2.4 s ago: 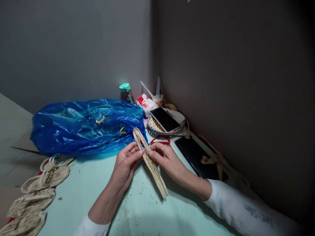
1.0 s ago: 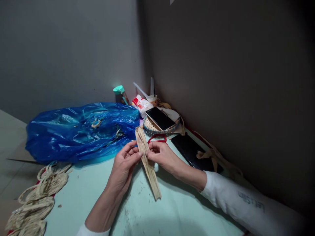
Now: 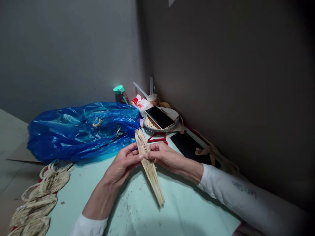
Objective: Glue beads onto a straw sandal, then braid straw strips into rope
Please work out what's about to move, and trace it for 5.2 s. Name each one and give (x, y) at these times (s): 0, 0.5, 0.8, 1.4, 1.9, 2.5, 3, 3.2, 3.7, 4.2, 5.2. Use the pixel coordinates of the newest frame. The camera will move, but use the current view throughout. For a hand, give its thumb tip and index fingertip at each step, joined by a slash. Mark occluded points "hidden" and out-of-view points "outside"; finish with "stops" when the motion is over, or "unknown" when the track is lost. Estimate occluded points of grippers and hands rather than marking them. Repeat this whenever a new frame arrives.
bundle of straw strips: (149, 167) (148, 158) (150, 165) (149, 164) (149, 162) (144, 144) (135, 150) (131, 152) (145, 171) (148, 169) (141, 190)
left hand: (146, 156)/(146, 143) (146, 151)/(140, 142) (146, 154)/(143, 141) (145, 156)/(144, 142) (143, 148)/(145, 145) (141, 147)/(141, 142) (126, 138)/(126, 145) (117, 136)/(118, 144) (138, 142)/(138, 148) (143, 149)/(141, 144) (151, 158)/(152, 164)
right hand: (143, 158)/(147, 159) (142, 155)/(143, 153) (145, 160)/(145, 158) (145, 160)/(146, 160) (144, 155)/(143, 156) (145, 147)/(149, 155) (143, 152)/(148, 160) (141, 155)/(147, 162) (141, 157)/(143, 159) (143, 156)/(145, 159) (143, 152)/(140, 153)

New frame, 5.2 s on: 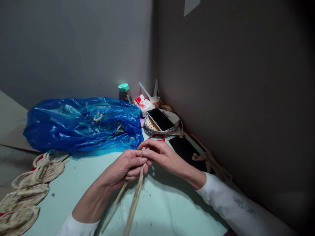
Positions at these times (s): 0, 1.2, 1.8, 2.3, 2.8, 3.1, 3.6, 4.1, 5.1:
bundle of straw strips: (138, 187) (111, 171) (133, 145) (115, 171) (115, 158) (115, 153) (108, 161) (113, 175) (114, 172)
blue plastic bag: (84, 125) (84, 125) (84, 125) (79, 125) (77, 121) (80, 124) stops
short red cord: hidden hidden hidden hidden (122, 140) (119, 138) (121, 147) (125, 148) hidden
left hand: (150, 158)/(150, 164) (138, 163)/(147, 166) (132, 147)/(134, 155) (129, 141)/(132, 141) unknown
right hand: (143, 150)/(140, 152) (147, 148)/(156, 160) (141, 143)/(143, 142) (125, 120)/(121, 119) (134, 114)/(130, 114) (126, 139)/(128, 139) (127, 144)/(127, 147) (133, 145)/(130, 147) (126, 139)/(124, 141)

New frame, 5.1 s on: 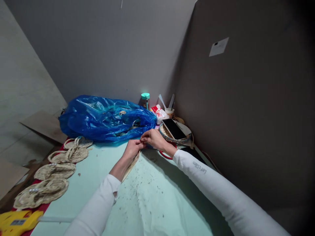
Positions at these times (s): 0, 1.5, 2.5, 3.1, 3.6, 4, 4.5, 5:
bundle of straw strips: (132, 165) hidden (133, 166) (131, 170) (133, 170) (135, 170) stops
right hand: (144, 140)/(141, 141) (149, 149)/(145, 147) (144, 142)/(144, 143) (146, 145)/(146, 148) (144, 145)/(144, 150) (141, 146)/(142, 148) (149, 143)/(147, 147) (150, 143)/(150, 146)

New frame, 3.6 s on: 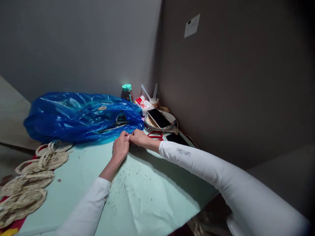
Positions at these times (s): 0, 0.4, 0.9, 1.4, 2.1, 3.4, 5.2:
right hand: (129, 139)/(131, 143) (127, 140)/(128, 142) (134, 135)/(132, 140) (135, 136)/(136, 139) (132, 132)/(131, 133) (133, 137)/(133, 139) (129, 134)/(131, 136)

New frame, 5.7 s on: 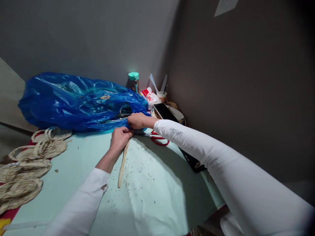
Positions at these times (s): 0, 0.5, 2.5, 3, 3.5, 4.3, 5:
bundle of straw strips: (124, 160) hidden (123, 161) (123, 161) (123, 161) (136, 155) (140, 155)
right hand: (133, 127)/(132, 126) (137, 131)/(137, 131) unknown

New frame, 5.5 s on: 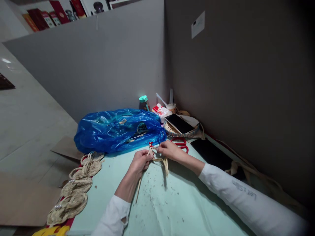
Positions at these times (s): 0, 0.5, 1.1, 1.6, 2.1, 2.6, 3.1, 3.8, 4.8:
bundle of straw strips: (155, 161) (156, 163) (152, 165) (145, 171) (145, 171) (144, 172) (144, 169) (151, 174) (154, 155)
left hand: (156, 157)/(153, 155) (156, 158)/(153, 157) (154, 154)/(154, 156) (152, 158)/(153, 159) (153, 158)/(152, 157) (153, 159)/(151, 159) (151, 159)/(153, 155) (154, 159)/(150, 162) (157, 162)/(160, 163)
right hand: (158, 150)/(160, 155) (156, 156)/(160, 162) (153, 179)/(159, 185) (166, 147)/(177, 155) (150, 157)/(152, 158) (154, 153)/(153, 157) (156, 148)/(157, 150) (152, 149)/(157, 154) (156, 151)/(153, 154)

